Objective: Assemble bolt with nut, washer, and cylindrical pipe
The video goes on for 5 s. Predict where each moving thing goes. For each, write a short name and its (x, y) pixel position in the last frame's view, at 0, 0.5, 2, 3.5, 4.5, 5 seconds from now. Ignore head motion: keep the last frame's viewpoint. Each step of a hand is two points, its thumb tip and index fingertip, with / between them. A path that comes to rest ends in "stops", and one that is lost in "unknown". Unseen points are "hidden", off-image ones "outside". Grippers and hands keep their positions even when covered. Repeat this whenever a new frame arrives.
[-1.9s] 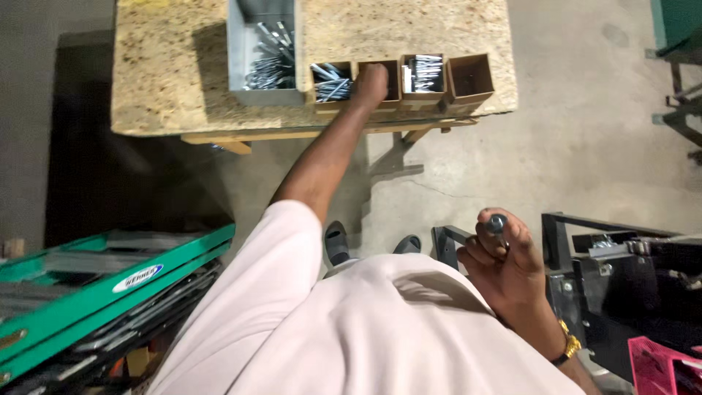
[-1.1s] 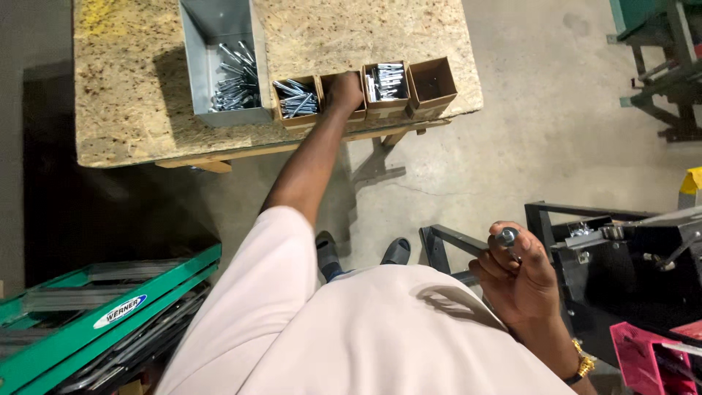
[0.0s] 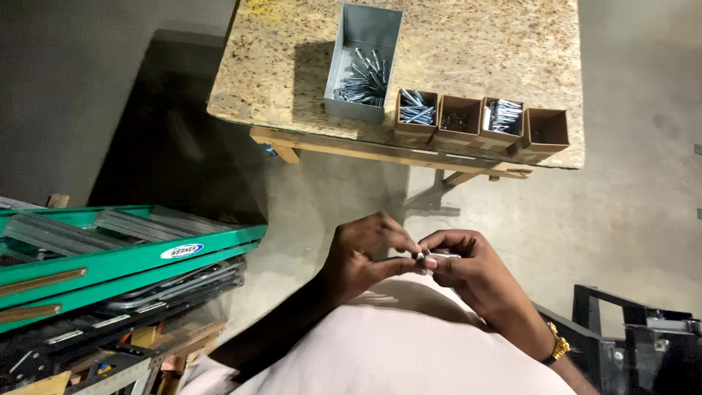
steel bolt with sleeve and washer: (427, 259) (423, 253) (461, 293) (462, 280) (473, 280) (474, 277)
steel hex nut: (420, 257) (417, 249) (465, 303) (465, 288) (480, 289) (483, 292)
left hand: (423, 265)/(419, 252) (421, 259)/(418, 243) (471, 311)/(472, 298) (466, 297)/(463, 279) (482, 298)/(477, 277) (479, 296)/(486, 278)
right hand: (423, 263)/(417, 253) (423, 253)/(413, 247) (467, 289)/(453, 283) (468, 279)/(452, 270) (479, 282)/(464, 272) (482, 278)/(466, 269)

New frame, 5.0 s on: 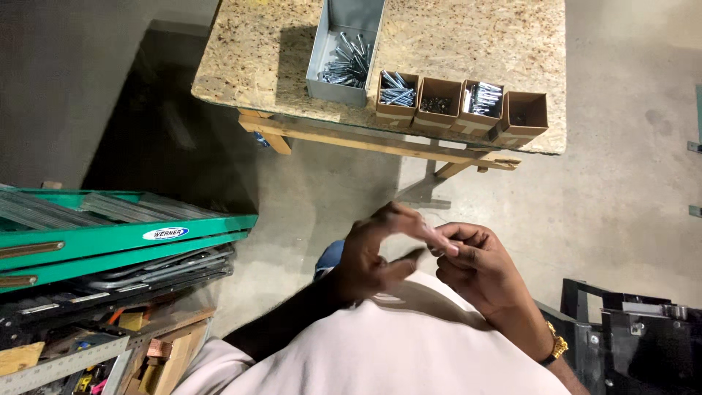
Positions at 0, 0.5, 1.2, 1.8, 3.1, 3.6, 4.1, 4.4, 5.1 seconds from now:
steel bolt with sleeve and washer: (438, 247) (438, 243) (443, 239) hidden (425, 240) (424, 238) (421, 237) (419, 235) (408, 230)
steel hex nut: (434, 250) (436, 243) (444, 240) hidden (412, 237) (410, 235) (406, 233) (399, 228) (396, 223)
left hand: (432, 255)/(436, 234) (435, 263)/(430, 227) (439, 257)/(435, 232) (439, 245)/(435, 227) (414, 248)/(393, 221) (408, 242)/(385, 221) (408, 245)/(383, 214) (404, 237)/(377, 214) (396, 227)/(392, 217)
right hand: (446, 248)/(431, 240) (445, 243)/(432, 233) (450, 242)/(436, 233) (443, 240)/(431, 232) (436, 224)/(440, 237) (431, 222)/(436, 233) (430, 223)/(434, 235) (427, 219)/(432, 230) (417, 232)/(423, 231)

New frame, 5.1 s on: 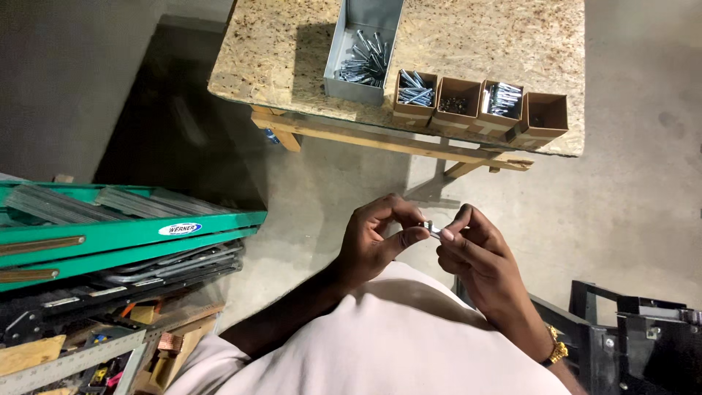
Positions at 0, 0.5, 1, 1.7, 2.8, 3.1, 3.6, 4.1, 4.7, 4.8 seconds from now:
steel bolt with sleeve and washer: (437, 233) (436, 228) (453, 210) (370, 85) hidden hidden hidden hidden hidden hidden
steel hex nut: (426, 226) (423, 224) (430, 208) hidden hidden hidden hidden hidden hidden hidden
long threaded steel bolt: hidden hidden hidden hidden (412, 85) (435, 93) (441, 133) (441, 142) (489, 125) (497, 124)
left hand: (426, 230)/(421, 220) (424, 228)/(422, 218) (432, 220)/(429, 207) (363, 85)/(363, 81) (414, 104)/(416, 103) (425, 98)/(428, 94) (434, 145)/(434, 140) (439, 153)/(435, 147) (479, 136)/(478, 127) (483, 132)/(484, 123)
right hand: (445, 234)/(450, 234) (444, 224)/(445, 228) (441, 217)/(438, 202) (463, 186)/(456, 181) (494, 209)/(472, 204) (502, 225)/(494, 217) (520, 113)/(496, 102) (502, 119)/(489, 103) (535, 106)/(521, 104) (535, 117)/(519, 111)

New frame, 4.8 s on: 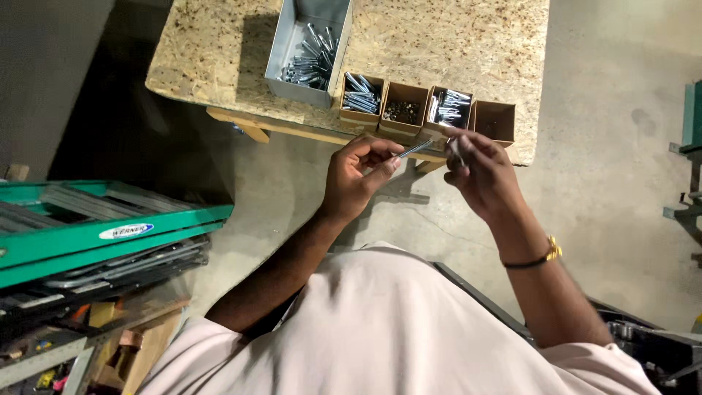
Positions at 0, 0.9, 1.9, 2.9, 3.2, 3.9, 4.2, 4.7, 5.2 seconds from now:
long threaded steel bolt: (412, 150) (395, 166) (377, 184) (364, 196) (363, 193) (377, 165) (371, 165) (362, 165) (356, 164)
shiny cylindrical pipe sleeve: (457, 153) (423, 169) (380, 184) (366, 196) (365, 192) (379, 165) (373, 165) (363, 165) (356, 164)
flat steel washer: hidden hidden hidden hidden hidden (396, 155) (379, 157) (368, 155) (370, 155)
left hand: (399, 159)/(400, 149) (392, 163)/(397, 159) (371, 159)/(369, 176) (353, 180)/(353, 189) (350, 176)/(349, 186) (363, 152)/(360, 160) (361, 153)/(358, 156) (355, 148)/(354, 159) (347, 144)/(351, 164)
right hand: (461, 140)/(447, 131) (409, 171)/(419, 161) (452, 147)/(459, 154) (477, 116)/(479, 118) (480, 112)/(480, 113) (398, 151)/(393, 155) (386, 162)/(378, 164) (372, 172)/(360, 162) (398, 174)/(388, 153)

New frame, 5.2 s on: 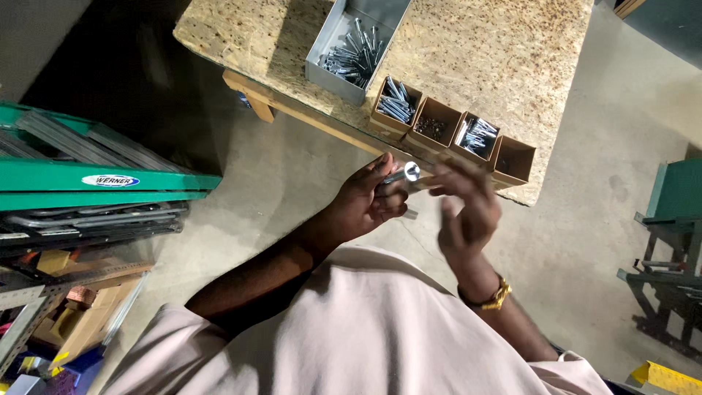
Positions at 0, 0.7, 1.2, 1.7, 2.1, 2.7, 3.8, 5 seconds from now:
long threaded steel bolt: (395, 177) (338, 160) (339, 150) (357, 152) (388, 155) (400, 174) (403, 172) (416, 172)
shiny cylindrical pipe sleeve: (395, 177) (336, 161) (337, 151) (356, 152) (387, 155) (400, 174) (405, 172) (419, 173)
flat steel washer: (411, 171) (351, 152) (351, 142) (371, 145) (405, 151) (413, 176) (424, 177) (435, 179)
steel hex nut: hidden hidden hidden hidden (442, 152) (423, 173) (430, 176) (444, 180)
left hand: (391, 155)/(390, 175) (327, 142)/(333, 157) (325, 132)/(333, 146) (346, 132)/(352, 149) (380, 134)/(384, 150) (400, 152)/(391, 163) (398, 145)/(394, 149) (407, 143)/(404, 147)
right hand: (447, 199)/(437, 175) (422, 118)/(428, 120) (430, 108)/(432, 112) (428, 113)/(433, 104) (425, 158)/(442, 140) (418, 179)/(429, 166) (428, 178)/(430, 168) (441, 190)/(455, 170)

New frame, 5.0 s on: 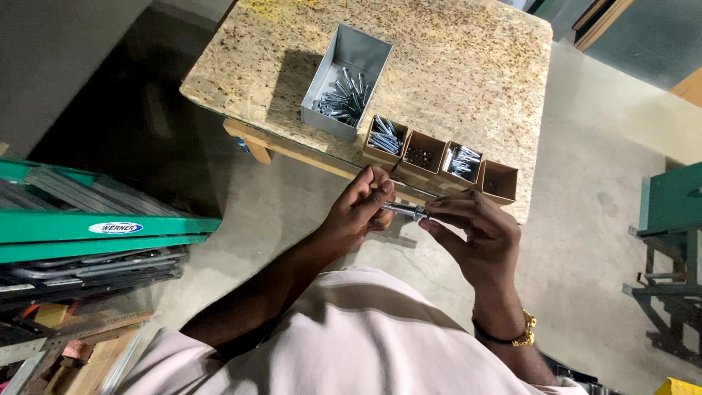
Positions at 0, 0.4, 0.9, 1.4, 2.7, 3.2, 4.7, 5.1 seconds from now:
long threaded steel bolt: (400, 208) (382, 212) (364, 235) (390, 314) (324, 300) (313, 293) (326, 291) (325, 297)
shiny cylindrical pipe sleeve: (403, 208) (384, 213) (368, 237) (393, 316) (326, 300) (315, 294) (329, 292) (327, 297)
flat steel washer: (418, 213) (400, 217) (386, 242) (414, 321) (346, 310) (333, 304) (350, 303) (347, 310)
steel hex nut: (424, 214) (405, 220) (385, 246) (421, 325) (352, 315) (341, 309) (359, 303) (359, 311)
left hand: (389, 183)/(387, 186) (372, 187)/(368, 190) (357, 209)/(354, 210) (378, 286)/(377, 290) (308, 266)/(312, 272) (300, 263)/(304, 266) (312, 260)/(306, 262) (311, 270)/(305, 265)
right hand: (423, 223)/(433, 204) (402, 226)/(411, 213) (381, 254)/(398, 245) (417, 327)/(430, 319) (350, 325)/(360, 331) (336, 318)/(354, 310) (355, 314)/(368, 310) (351, 316)/(366, 315)

